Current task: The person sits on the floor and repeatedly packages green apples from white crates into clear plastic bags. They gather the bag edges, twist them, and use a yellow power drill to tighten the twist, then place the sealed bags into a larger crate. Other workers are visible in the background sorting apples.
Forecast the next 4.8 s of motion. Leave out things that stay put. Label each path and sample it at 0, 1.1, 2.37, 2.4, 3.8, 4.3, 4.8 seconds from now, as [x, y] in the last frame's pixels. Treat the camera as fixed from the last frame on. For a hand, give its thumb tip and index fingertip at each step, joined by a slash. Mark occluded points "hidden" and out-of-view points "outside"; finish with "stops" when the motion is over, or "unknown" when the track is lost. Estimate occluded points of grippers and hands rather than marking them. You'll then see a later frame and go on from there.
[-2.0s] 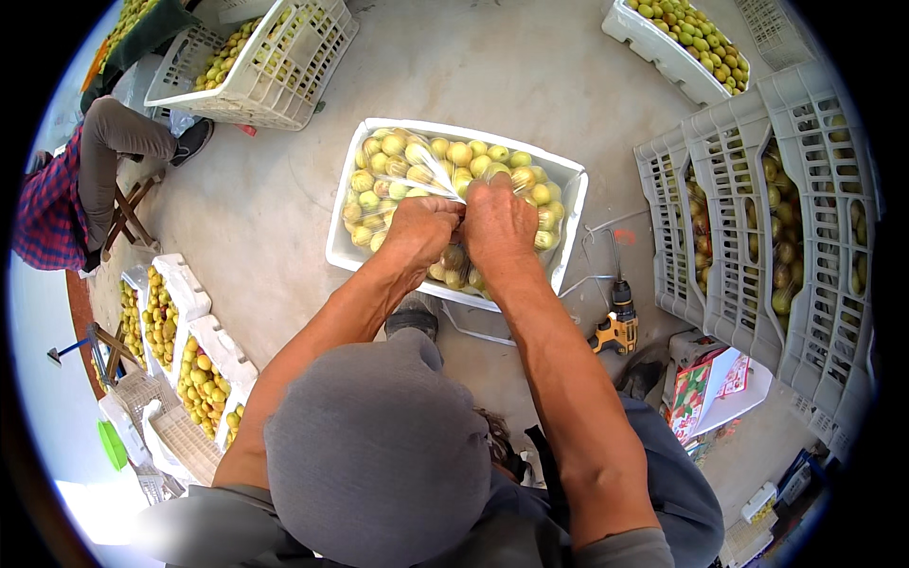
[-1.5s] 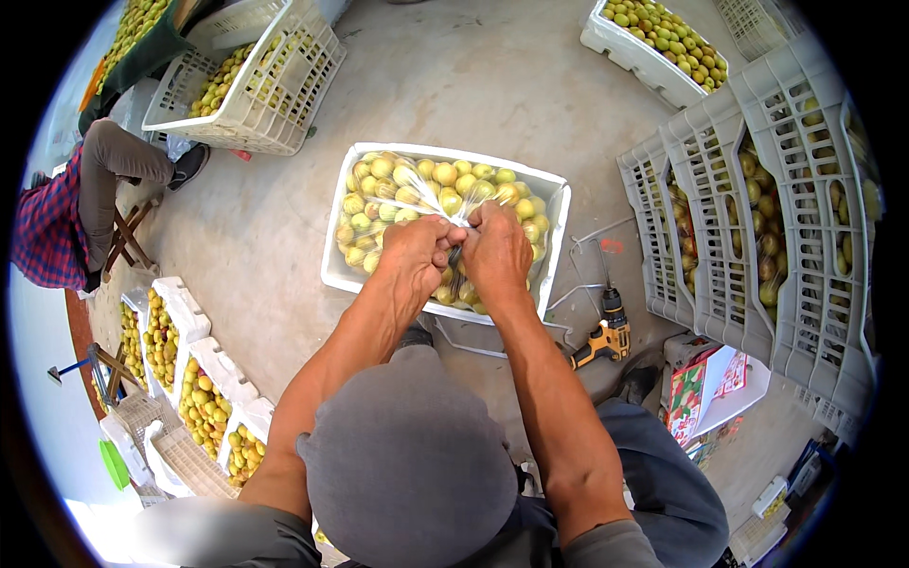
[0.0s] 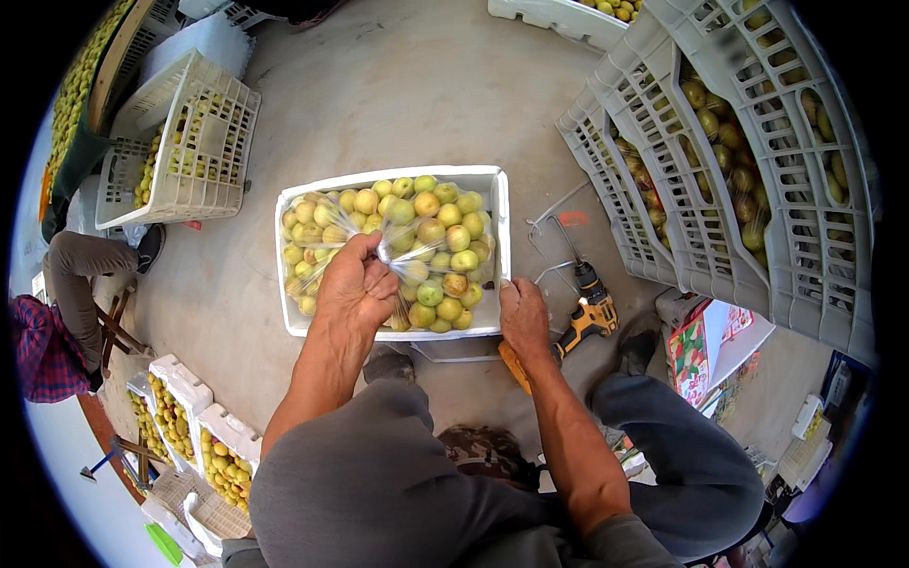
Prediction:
clear plastic bag of green apples: [386, 253] [517, 412] hidden hidden hidden hidden hidden
white foam box: [395, 253] hidden hidden hidden [363, 156] [394, 150] [184, 14]
right hand: [505, 283]/[507, 283] [610, 441]/[570, 389] unknown

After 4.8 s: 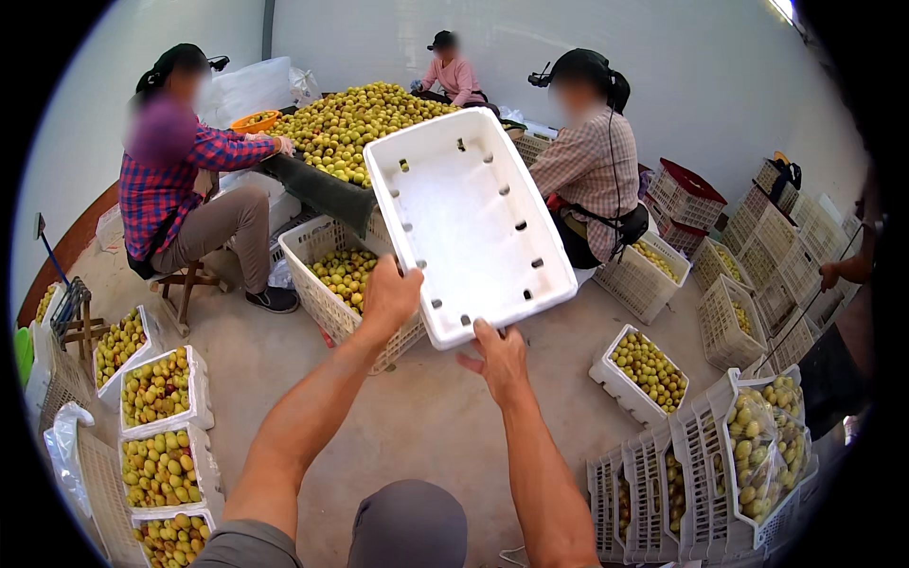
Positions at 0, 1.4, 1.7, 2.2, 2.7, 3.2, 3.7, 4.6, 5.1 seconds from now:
white foam box: [470, 224] [403, 103] stops
clear plastic bag of green apples: [649, 369] [649, 369] [649, 369] [655, 368] [655, 368] [609, 383] [524, 417] [522, 450] [499, 465]
white foam box: [639, 378] [639, 378] [639, 378] [650, 375] [650, 375] [603, 390] [510, 423] [504, 458] [487, 470]
left hand: [419, 264]/[402, 265] [506, 445]/[512, 426] [555, 422]/[555, 413] [610, 373]/[617, 367] [604, 376]/[612, 371] [531, 413]/[540, 409] [432, 461]/[439, 457] [442, 399]/[456, 414] [425, 410]/[420, 414]
right hand: [484, 324]/[489, 314] outside/[628, 567] [612, 543]/[612, 528] outside outside outside/[618, 564] [568, 456]/[584, 445] [554, 493]/[550, 497] [558, 483]/[551, 486]

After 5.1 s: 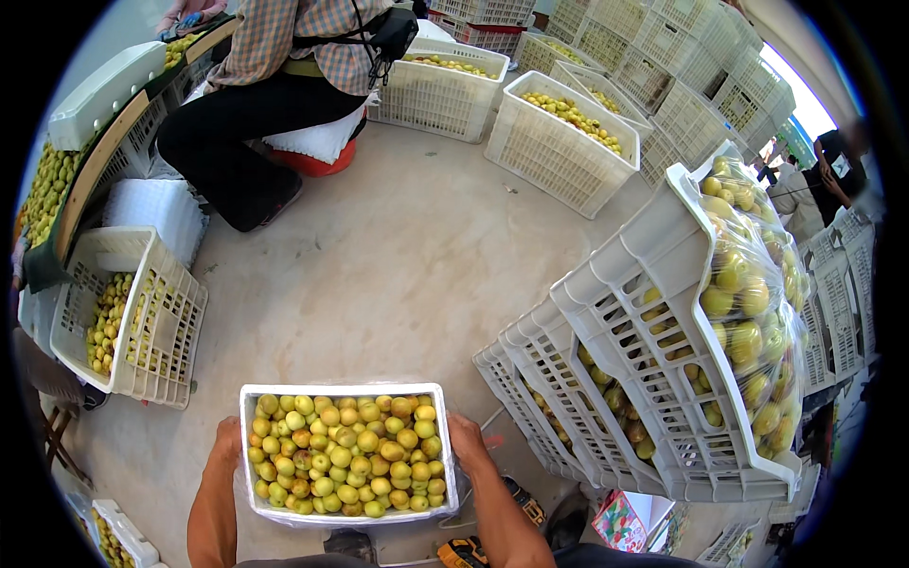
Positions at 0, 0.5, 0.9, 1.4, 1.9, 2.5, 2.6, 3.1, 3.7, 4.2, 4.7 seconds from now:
clear plastic bag of green apples: [347, 453] [342, 456] [334, 458] [311, 475] [319, 510] [315, 497] [308, 499] [301, 496] [297, 487] stops
left hand: [248, 419]/[250, 424] [231, 405]/[237, 411] [249, 413]/[253, 419] [214, 419]/[215, 425] [181, 455]/[180, 452] [230, 455]/[198, 400] [263, 452]/[247, 402] [246, 455]/[238, 439] [250, 459]/[255, 447] [261, 473]/[260, 453] [240, 454]/[242, 442]
right hand: [446, 415]/[443, 419] [477, 402]/[469, 410] [446, 414]/[450, 409] [471, 405]/[467, 411] [495, 478]/[493, 475] [452, 492]/[482, 430] [426, 473]/[436, 431] [436, 452]/[442, 453] [437, 484]/[431, 477] [430, 451]/[430, 440] [433, 463]/[435, 453]

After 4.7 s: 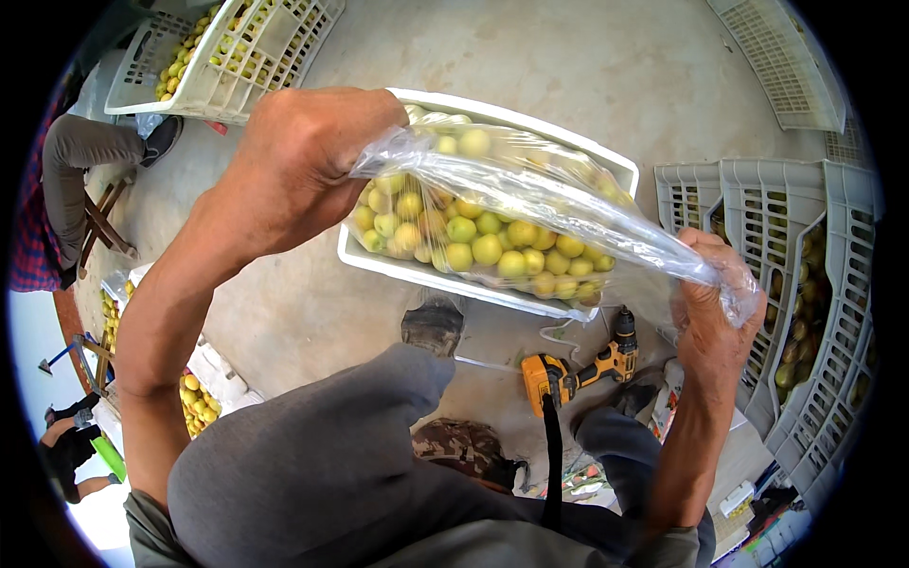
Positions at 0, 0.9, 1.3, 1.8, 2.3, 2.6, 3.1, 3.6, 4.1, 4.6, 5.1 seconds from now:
clear plastic bag of green apples: [486, 206] [521, 204] [513, 186] [519, 197] [527, 208] [519, 210] [513, 213] [506, 225] [514, 230] [495, 219] [483, 201]
yellow and black power drill: [591, 371] [591, 371] [591, 371] [591, 371] [603, 365] [582, 363] [659, 428] [536, 464] [549, 445] [614, 496] [642, 498]
left hand: [371, 154]/[389, 129] [565, 128]/[589, 102] [432, 190]/[455, 271] [489, 151]/[543, 200] [512, 194]/[505, 204] [509, 210]/[494, 234] [499, 191]/[471, 175] [472, 170]/[479, 165] [463, 165]/[508, 158] [504, 210]/[534, 159] [539, 214]/[542, 208]
right hand: [678, 256]/[677, 245] [465, 157]/[460, 138] [544, 134]/[526, 124] [496, 241]/[503, 220] [582, 359]/[600, 360] [573, 351]/[580, 356] [636, 412]/[655, 395] [518, 449]/[543, 413] [552, 413]/[576, 368] [636, 450]/[640, 407] [672, 467]/[684, 394]

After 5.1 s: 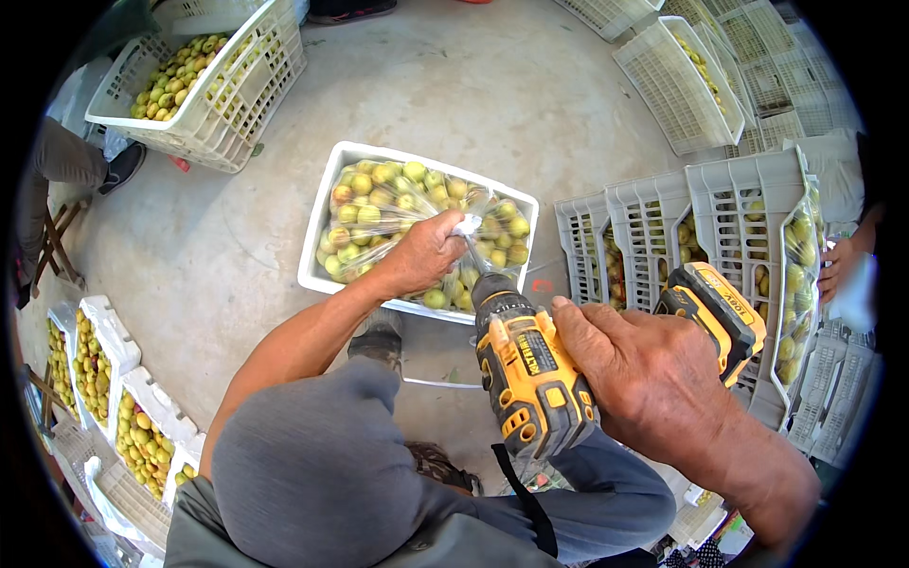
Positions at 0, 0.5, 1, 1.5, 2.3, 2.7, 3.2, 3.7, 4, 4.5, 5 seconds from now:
clear plastic bag of green apples: [423, 233] [416, 235] [416, 236] [414, 234] [422, 233] [426, 234] [442, 238] [441, 238] [438, 238] [433, 236] [428, 234]
yellow and black power drill: [568, 362] [570, 268] [571, 250] [561, 256] [567, 276] [572, 332] [522, 365] [557, 362] [543, 348] [548, 335] [548, 335]
left hand: [465, 241]/[467, 236] [463, 238]/[464, 227] [457, 248]/[457, 236] [449, 250]/[449, 246] [447, 260]/[454, 244] [451, 263]/[449, 247] [447, 251]/[450, 236] [445, 255]/[442, 238] [443, 257]/[435, 246] [442, 257]/[435, 248] [430, 257]/[427, 254]
right hand: [591, 370]/[575, 306] [619, 301]/[595, 253] [623, 283]/[586, 255] [615, 291]/[586, 266] [595, 315]/[579, 294] [559, 363]/[556, 334] [494, 381]/[501, 361] [547, 355]/[557, 339] [543, 336]/[547, 327] [486, 274]/[491, 249] [447, 251]/[448, 239]

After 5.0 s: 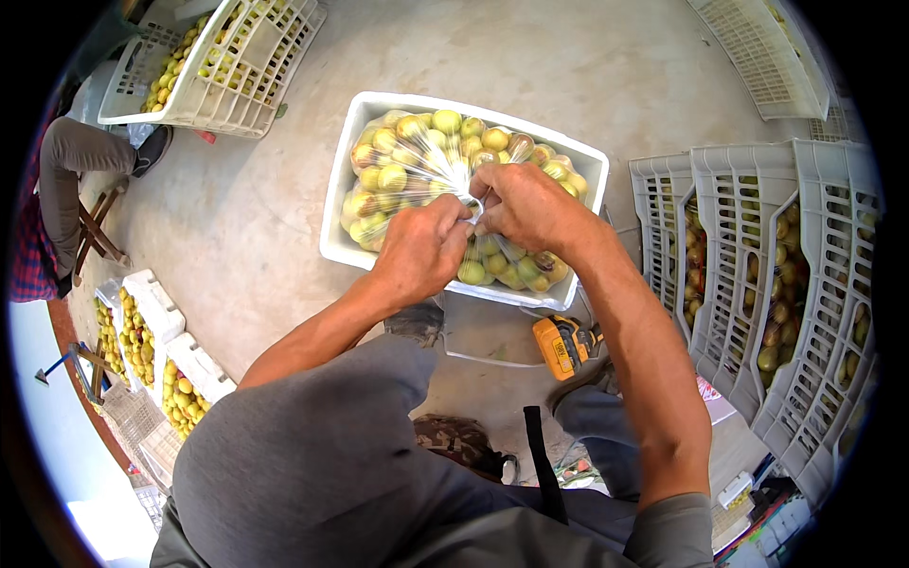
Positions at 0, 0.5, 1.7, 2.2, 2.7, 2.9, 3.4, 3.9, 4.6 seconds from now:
clear plastic bag of green apples: [462, 199] [456, 197] [467, 198] [475, 196] [511, 204] [550, 205] [495, 176] [501, 226] outside
white foam box: [463, 202] [463, 202] [463, 202] [459, 195] [473, 190] [477, 178] [497, 181] [451, 179] hidden
left hand: [463, 227]/[461, 223] [461, 211]/[466, 202] [482, 187]/[466, 190] [470, 188]/[467, 199] [453, 173]/[446, 165] [476, 161]/[469, 149] [439, 135]/[438, 128] [413, 129]/[415, 107] unknown
right hand: [486, 219]/[487, 203] [485, 217]/[495, 199] [567, 259]/[584, 244] [547, 271]/[558, 263] [550, 265]/[549, 253] [551, 264]/[554, 255] [525, 283]/[540, 267] [482, 273]/[527, 233] outside/[567, 509]

